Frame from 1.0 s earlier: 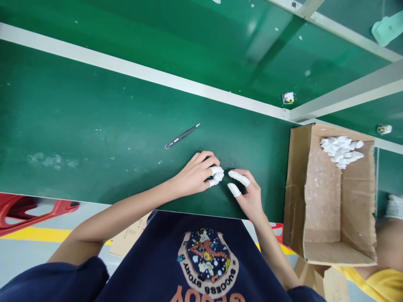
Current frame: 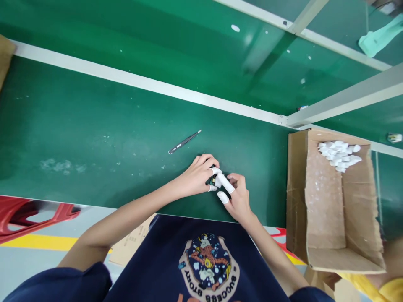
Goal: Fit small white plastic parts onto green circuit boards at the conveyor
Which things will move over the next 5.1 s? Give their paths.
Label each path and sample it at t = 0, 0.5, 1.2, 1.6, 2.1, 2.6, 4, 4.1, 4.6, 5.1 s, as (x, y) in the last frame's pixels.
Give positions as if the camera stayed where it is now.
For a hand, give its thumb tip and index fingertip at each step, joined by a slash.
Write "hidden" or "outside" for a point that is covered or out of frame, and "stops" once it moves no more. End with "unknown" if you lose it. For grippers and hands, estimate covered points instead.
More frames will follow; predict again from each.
green circuit board with white part: (217, 181) (217, 181) (218, 179) (217, 180) (226, 181) (221, 172) (224, 178) stops
left hand: (214, 183)/(219, 176) (215, 184)/(220, 175) (216, 187)/(221, 174) (211, 182)/(217, 176) (224, 191)/(230, 177) (222, 185)/(228, 159) (225, 190)/(232, 168) (225, 188)/(231, 167) (226, 194)/(233, 170) (225, 191)/(230, 168)
right hand: (220, 190)/(219, 176) (218, 193)/(216, 183) (227, 189)/(229, 174) (218, 185)/(219, 173) (229, 194)/(231, 173) (226, 181)/(234, 164) (222, 184)/(226, 170) (222, 182)/(224, 171) (235, 177)/(226, 168) (228, 175)/(221, 168)

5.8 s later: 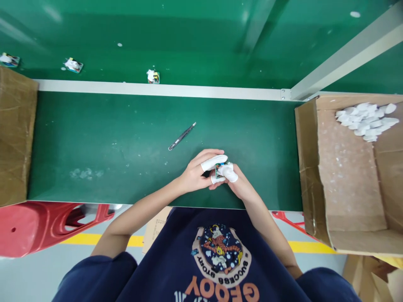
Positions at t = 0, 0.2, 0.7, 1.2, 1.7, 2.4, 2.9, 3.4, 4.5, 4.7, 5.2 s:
green circuit board with white part: (224, 171) (225, 174) (221, 161) (221, 172) (223, 169) (225, 170) (228, 176) (223, 169) (225, 169) (226, 169) (222, 168)
left hand: (226, 182)/(228, 159) (227, 185)/(229, 160) (216, 172)/(224, 158) (214, 178)/(225, 180) (222, 184)/(229, 165) (225, 185)/(230, 161) (226, 190)/(234, 168) (213, 170)/(227, 170) (221, 184)/(228, 163) (222, 185)/(228, 160) (222, 180)/(226, 158)
right hand: (221, 169)/(211, 176) (231, 168)/(215, 165) (233, 163)/(224, 158) (220, 185)/(214, 166) (228, 184)/(233, 158) (230, 180)/(232, 160) (237, 175)/(228, 168) (225, 185)/(223, 159) (227, 183)/(230, 161) (224, 178)/(227, 165) (222, 172)/(223, 166)

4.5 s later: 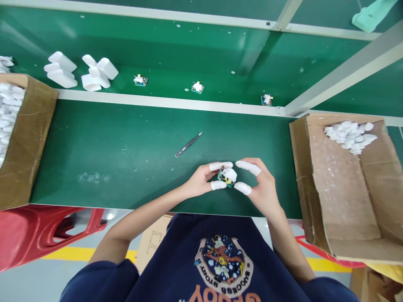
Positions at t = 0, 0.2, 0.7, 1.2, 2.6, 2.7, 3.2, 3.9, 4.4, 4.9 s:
green circuit board with white part: (227, 176) (228, 176) (224, 175) (219, 175) (231, 88) stops
green circuit board with white part: (198, 87) (198, 87) (198, 87) (198, 87) (252, 85) (248, 91) (234, 168) stops
small white plastic part: hidden hidden hidden hidden hidden hidden hidden hidden (363, 123) (319, 140)
left hand: (227, 187)/(234, 168) (228, 189)/(233, 165) (228, 184)/(231, 163) (222, 179)/(229, 166) (205, 153)/(206, 144) (206, 153)/(207, 143) (215, 165)/(219, 151) (214, 164)/(220, 153) (215, 165)/(221, 154) (226, 175)/(230, 162)
right hand: (233, 186)/(236, 166) (231, 181)/(233, 170) (228, 176)/(229, 170) (225, 173)/(227, 161) (241, 91)/(244, 84) (237, 104)/(240, 100) (333, 124)/(335, 119) (348, 129)/(355, 124) (347, 132)/(357, 125) unknown

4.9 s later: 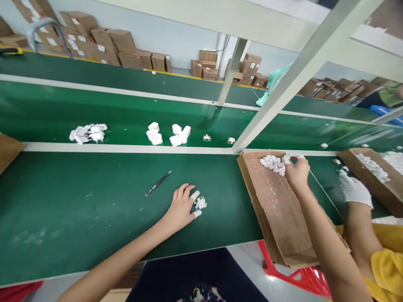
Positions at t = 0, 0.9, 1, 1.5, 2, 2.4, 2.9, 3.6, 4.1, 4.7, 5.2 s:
small white plastic part: (261, 169) (202, 205) stops
left hand: (196, 208)/(199, 195) (201, 211)/(200, 205) (201, 211)/(201, 205) (199, 209)/(201, 204) (200, 210)/(200, 204) (200, 210)/(200, 203) (199, 211)/(200, 204) (199, 210)/(200, 203) (203, 212)/(202, 200) stops

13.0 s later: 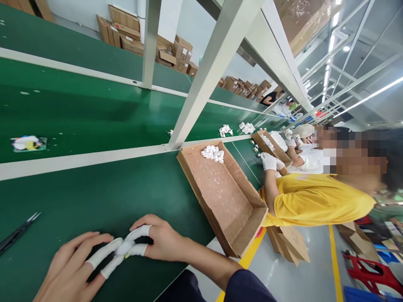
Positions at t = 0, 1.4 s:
green circuit board with white part: (125, 249) (126, 262)
small white plastic part: (125, 247) (126, 262)
left hand: (107, 258)/(123, 239) (125, 270)/(122, 255)
right hand: (124, 259)/(127, 240) (130, 253)/(129, 251)

